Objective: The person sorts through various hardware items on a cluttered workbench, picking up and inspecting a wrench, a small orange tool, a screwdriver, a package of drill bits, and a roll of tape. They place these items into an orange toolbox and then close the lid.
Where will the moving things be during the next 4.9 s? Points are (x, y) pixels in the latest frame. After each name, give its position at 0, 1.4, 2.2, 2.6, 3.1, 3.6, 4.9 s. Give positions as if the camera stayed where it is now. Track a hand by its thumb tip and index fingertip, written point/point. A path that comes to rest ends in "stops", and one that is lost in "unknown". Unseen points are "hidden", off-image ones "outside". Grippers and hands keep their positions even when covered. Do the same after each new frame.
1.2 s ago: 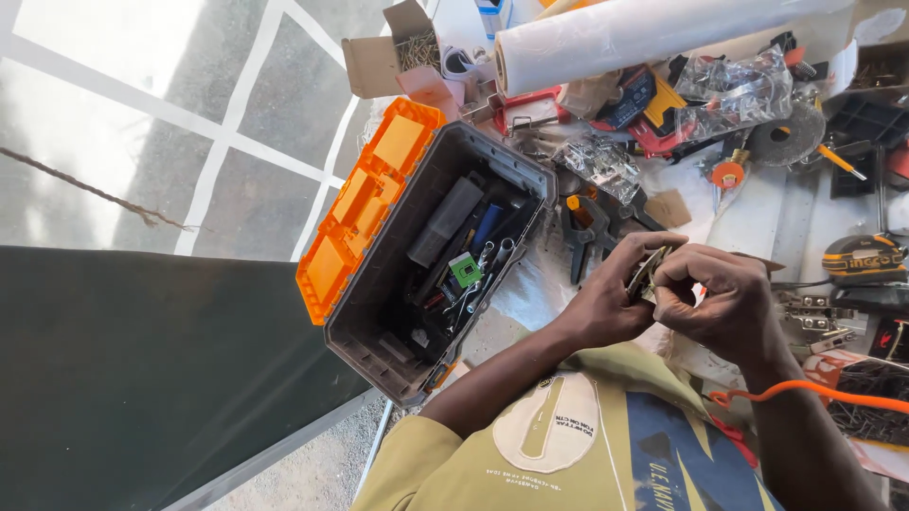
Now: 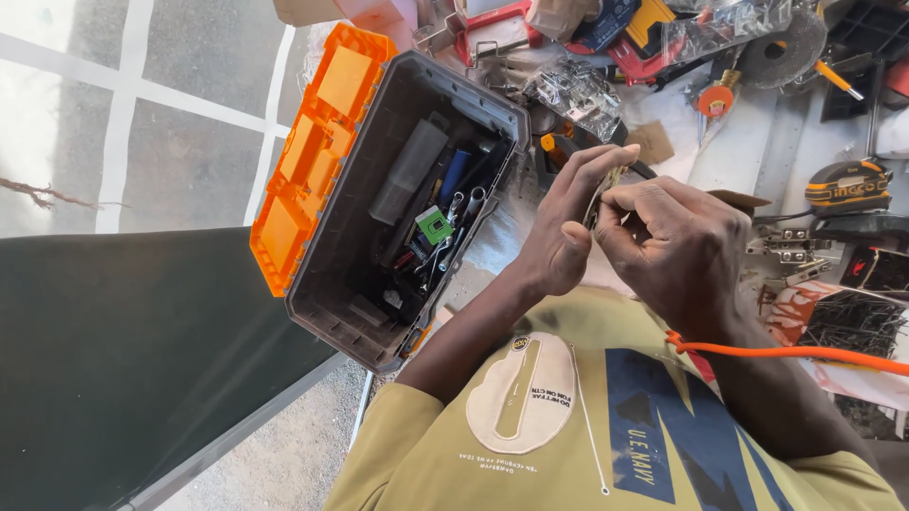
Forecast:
small brass-colored metal hardware pieces: (604, 197) (604, 220) (591, 219) (604, 221) (583, 213) (598, 226) hidden
left hand: (569, 233)/(631, 154) (554, 235)/(638, 179) (572, 270)/(623, 166) (539, 226)/(644, 177) (524, 215)/(624, 162) (568, 245)/(645, 185) (307, 359)/(303, 349)
right hand: (622, 201)/(612, 213) (628, 240)/(615, 253) (613, 214)/(609, 233) (624, 256)/(623, 266) (594, 203)/(595, 196) (619, 223)/(616, 240) (613, 125)/(624, 112)

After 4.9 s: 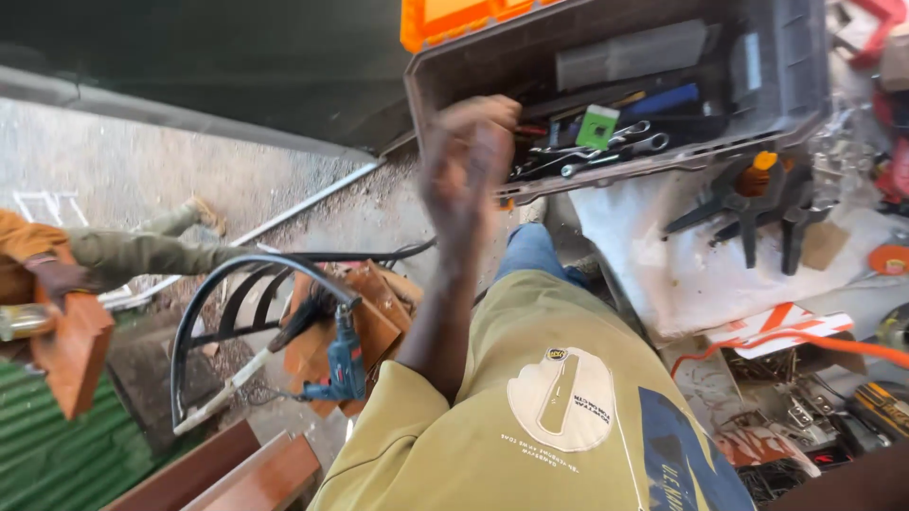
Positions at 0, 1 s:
gray toolbox with orange lid: (618, 85) (588, 68)
left hand: (496, 134)/(500, 120) outside
right hand: (862, 204)/(872, 201) (782, 136)/(797, 141)

